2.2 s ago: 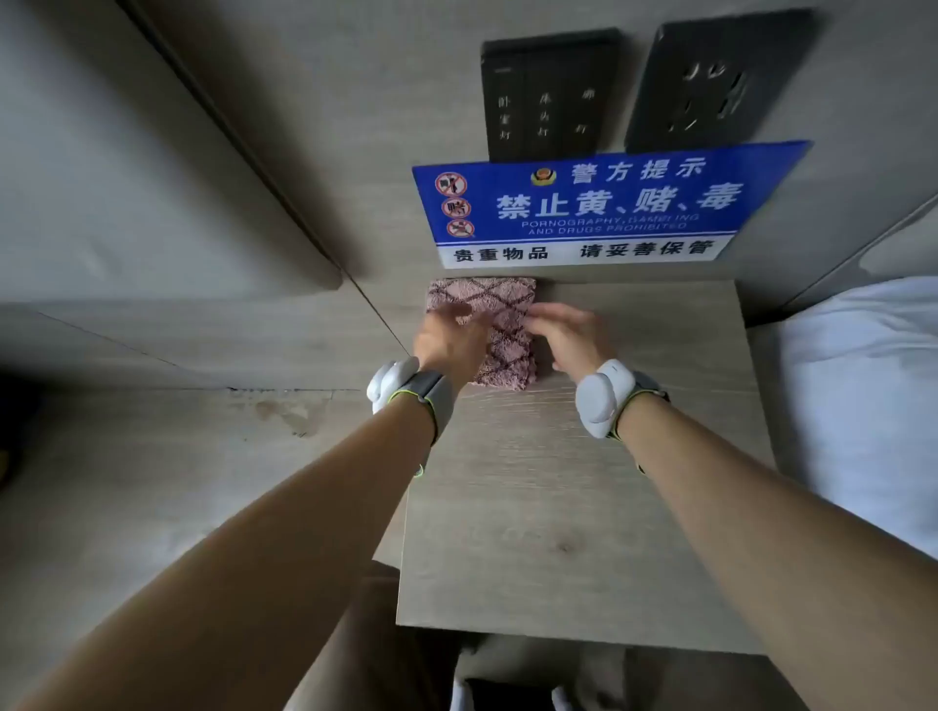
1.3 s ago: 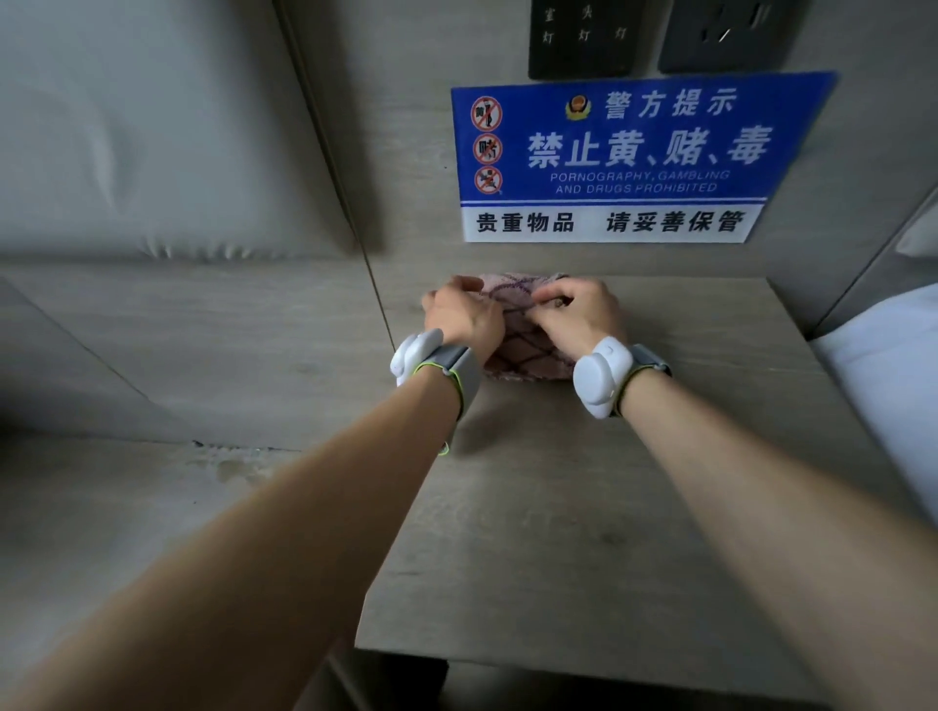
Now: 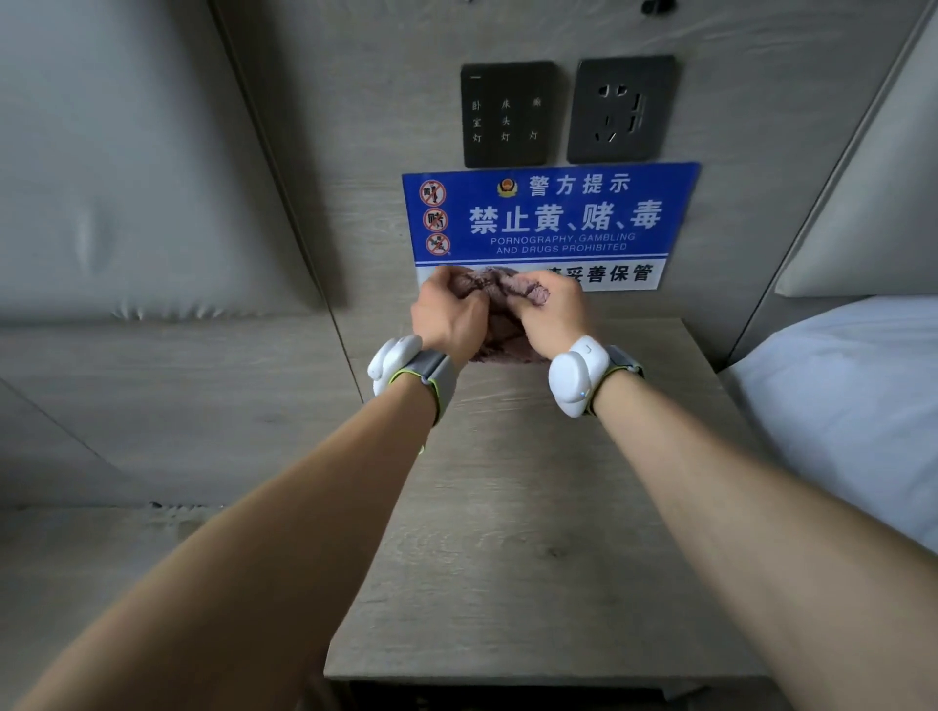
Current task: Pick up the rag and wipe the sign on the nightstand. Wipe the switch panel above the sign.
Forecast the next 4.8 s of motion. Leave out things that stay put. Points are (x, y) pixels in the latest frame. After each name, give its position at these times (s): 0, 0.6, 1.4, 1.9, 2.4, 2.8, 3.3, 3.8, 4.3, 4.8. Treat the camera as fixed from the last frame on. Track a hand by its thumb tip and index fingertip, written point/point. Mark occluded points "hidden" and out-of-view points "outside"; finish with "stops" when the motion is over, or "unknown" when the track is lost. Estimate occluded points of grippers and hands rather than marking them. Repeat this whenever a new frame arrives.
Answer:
pink-purple checked rag: (498, 308) (503, 197) (494, 151) (492, 150) (490, 124) (476, 125) (523, 108) (480, 110) (515, 107) (487, 114)
left hand: (474, 297)/(475, 275) (492, 199)/(464, 173) (477, 153)/(455, 144) (468, 174)/(455, 149) (471, 167)/(449, 138) (458, 159)/(430, 118) (511, 157)/(485, 109) (471, 155)/(444, 114) (513, 145)/(488, 121) (484, 156)/(465, 132)
right hand: (506, 298)/(507, 282) (520, 205)/(527, 170) (504, 157)/(527, 132) (511, 162)/(526, 130) (515, 144)/(533, 113) (494, 157)/(502, 114) (535, 146)/(551, 99) (499, 148)/(503, 98) (536, 132)/(534, 94) (506, 140)/(501, 103)

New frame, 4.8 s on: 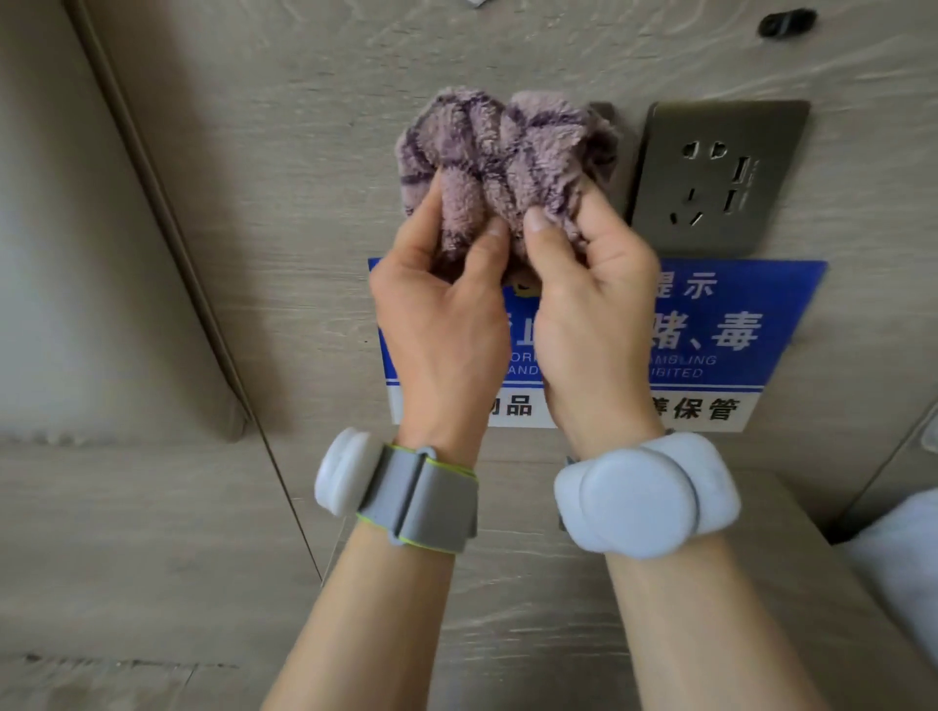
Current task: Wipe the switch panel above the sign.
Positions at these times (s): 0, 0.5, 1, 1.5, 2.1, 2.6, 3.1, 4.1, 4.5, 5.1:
pink-purple checked rag: (506, 169) (538, 154) (550, 160) (558, 206) (504, 158) (508, 169) (524, 136) (563, 180) (563, 153) (531, 234)
left hand: (498, 235)/(469, 200) (536, 226)/(500, 184) (541, 231)/(522, 187) (538, 263)/(549, 267) (487, 220)/(503, 203) (501, 237)/(527, 223) (509, 203)/(523, 172) (547, 244)/(558, 267) (559, 214)/(570, 209) (520, 255)/(501, 274)
right hand: (535, 211)/(528, 155) (568, 196)/(566, 138) (573, 200)/(570, 139) (597, 237)/(605, 262) (524, 199)/(517, 146) (538, 204)/(524, 153) (525, 194)/(533, 137) (589, 213)/(578, 176) (584, 187)/(582, 153) (562, 263)/(571, 292)

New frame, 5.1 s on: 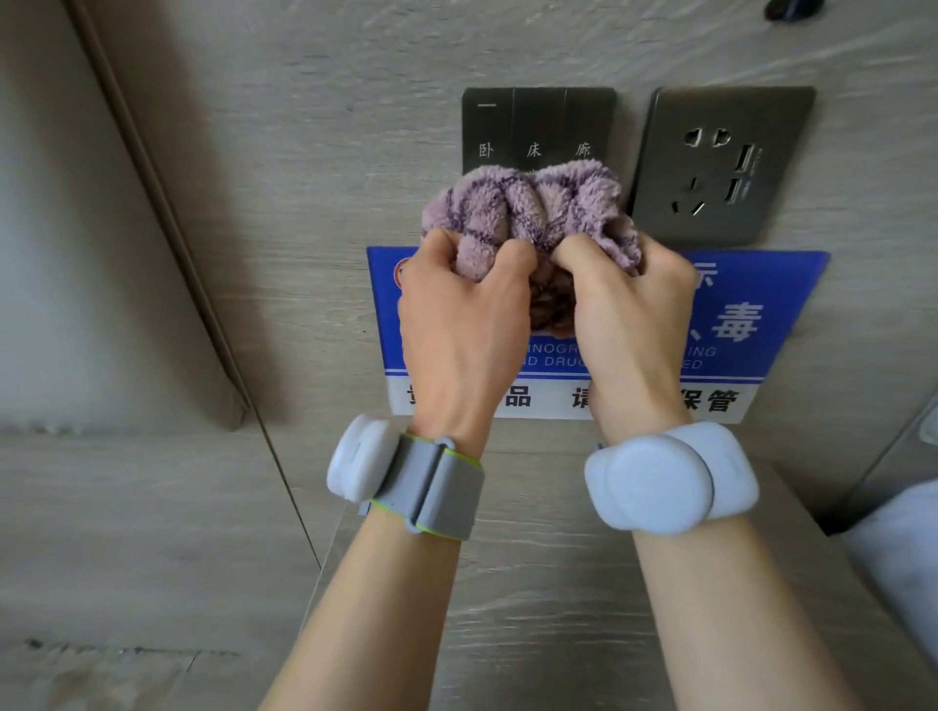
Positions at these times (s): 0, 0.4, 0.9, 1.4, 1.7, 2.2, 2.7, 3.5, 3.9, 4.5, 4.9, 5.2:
pink-purple checked rag: (531, 223) (532, 181) (537, 181) (505, 192) (507, 204) (529, 207) (544, 214) (535, 217) (532, 215) (499, 190) (503, 124) (487, 129)
left hand: (519, 244)/(500, 263) (526, 211)/(507, 235) (511, 218)/(507, 244) (479, 223)/(479, 248) (479, 238)/(476, 257) (509, 241)/(503, 249) (515, 246)/(505, 262) (515, 247)/(500, 253) (516, 247)/(500, 256) (482, 219)/(438, 220) (499, 243)/(465, 127) (495, 260)/(455, 138)
right hand: (561, 252)/(571, 282) (572, 208)/(606, 185) (580, 196)/(613, 161) (541, 204)/(570, 179) (541, 224)/(566, 210) (566, 227)/(591, 207) (578, 229)/(603, 215) (569, 234)/(589, 216) (563, 232)/(583, 212) (530, 226)/(547, 169) (545, 201)/(574, 128) (526, 214)/(548, 125)

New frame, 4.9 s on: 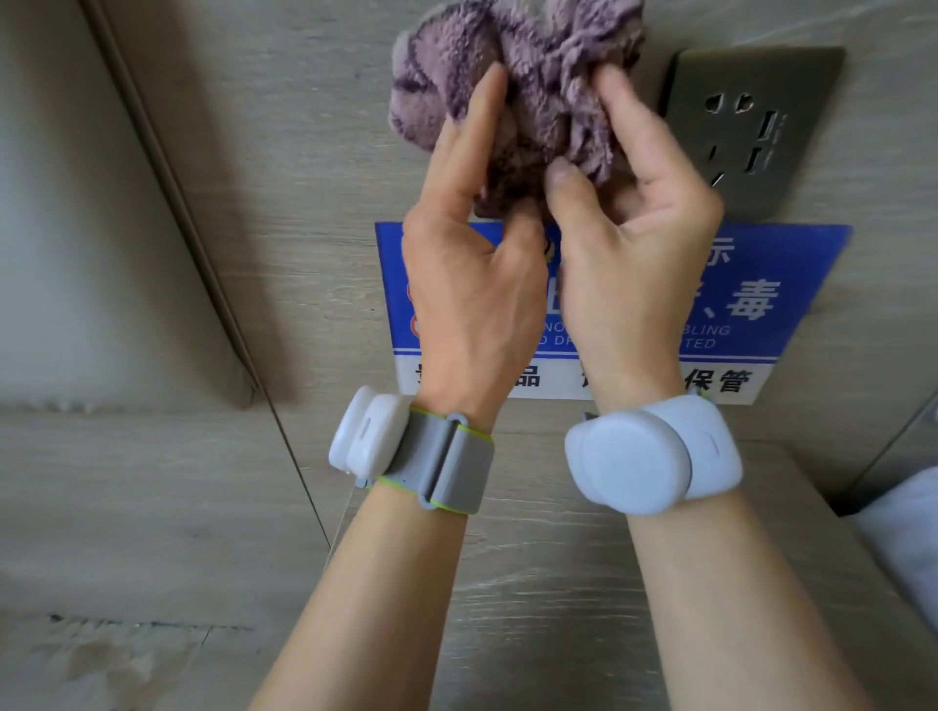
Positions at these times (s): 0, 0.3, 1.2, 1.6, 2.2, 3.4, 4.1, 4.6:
pink-purple checked rag: (517, 88) (500, 95) (572, 77) (574, 88) (498, 119) (541, 209) (609, 99) (726, 100)
left hand: (511, 215)/(478, 92) (507, 233)/(466, 105) (557, 256)/(541, 104) (560, 256)/(549, 111) (492, 230)/(478, 129) (553, 247)/(537, 235) (615, 231)/(591, 95) (730, 241)/(710, 99)
right hand: (560, 170)/(591, 92) (540, 184)/(564, 90) (600, 175)/(636, 84) (590, 187)/(622, 89) (550, 179)/(569, 116) (606, 211)/(600, 248) (678, 143)/(667, 99) (781, 132)/(766, 92)

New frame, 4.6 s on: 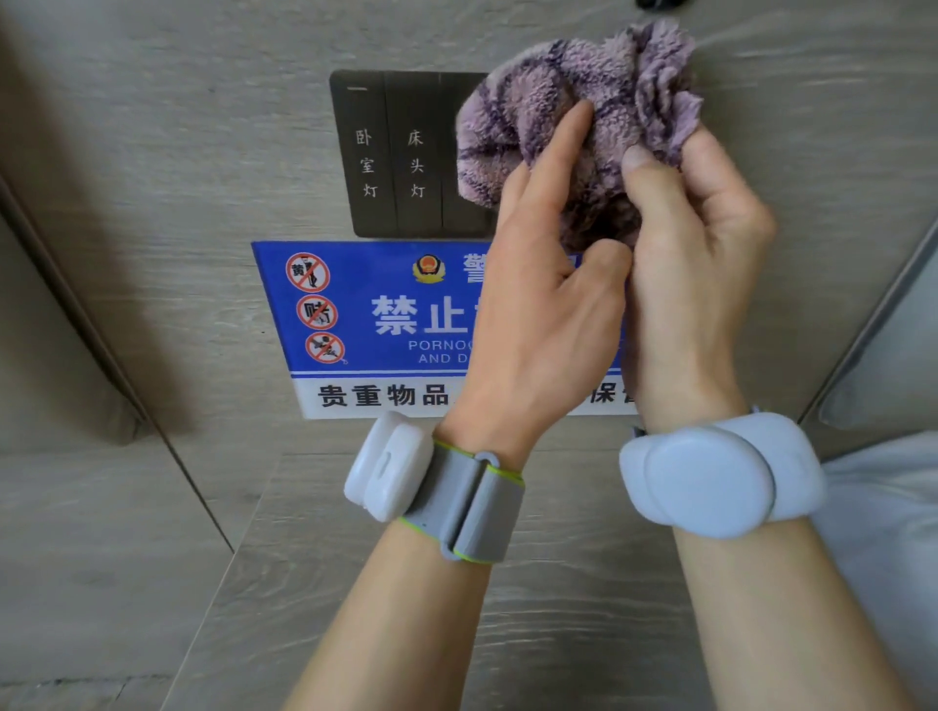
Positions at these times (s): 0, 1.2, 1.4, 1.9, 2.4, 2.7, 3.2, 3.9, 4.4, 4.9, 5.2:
pink-purple checked rag: (577, 125) (578, 128) (560, 124) (546, 129) (629, 139) (583, 134) (619, 149) (611, 152) (610, 159) (552, 150) (604, 176)
left hand: (589, 262)/(568, 123) (586, 263)/(572, 121) (578, 265)/(555, 116) (564, 275)/(539, 120) (610, 298)/(610, 136) (600, 277)/(578, 121) (601, 295)/(600, 143) (597, 292)/(599, 141) (601, 287)/(594, 145) (546, 260)/(533, 151) (578, 224)/(572, 173)
right hand: (629, 157)/(617, 117) (635, 143)/(635, 110) (608, 145)/(590, 121) (593, 143)/(579, 118) (677, 137)/(661, 108) (636, 149)/(624, 120) (663, 151)/(638, 136) (661, 157)/(637, 137) (656, 170)/(640, 140) (598, 184)/(617, 157) (643, 189)/(664, 163)

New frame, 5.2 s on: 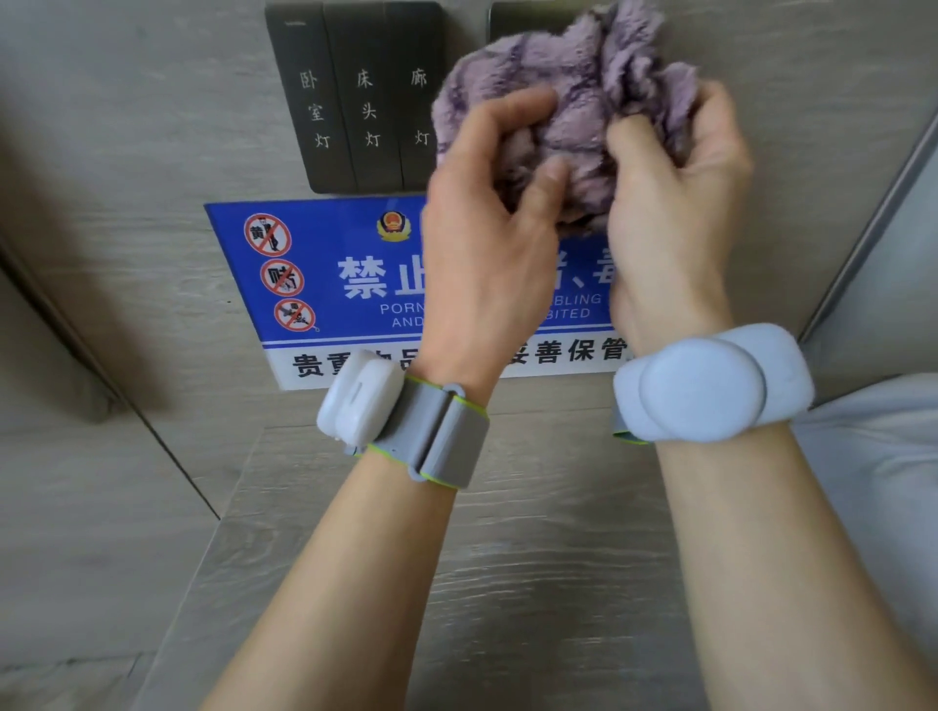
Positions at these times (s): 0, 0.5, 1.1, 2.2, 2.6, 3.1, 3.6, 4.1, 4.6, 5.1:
pink-purple checked rag: (567, 114) (521, 118) (569, 127) (545, 149) (536, 158) (564, 152) (610, 74) (549, 62) (523, 80) (587, 80)
left hand: (542, 168)/(534, 113) (492, 153)/(474, 153) (528, 163)/(486, 97) (503, 170)/(489, 172) (497, 181)/(478, 181) (518, 195)/(505, 170) (605, 174)/(551, 59) (559, 129)/(495, 44) (540, 145)/(491, 48) (601, 162)/(552, 79)
right hand: (609, 128)/(629, 97) (560, 137)/(581, 119) (613, 124)/(630, 121) (564, 146)/(582, 140) (557, 150)/(570, 135) (592, 145)/(608, 141) (647, 100)/(647, 72) (589, 81)/(577, 61) (578, 94)/(558, 89) (621, 104)/(620, 67)

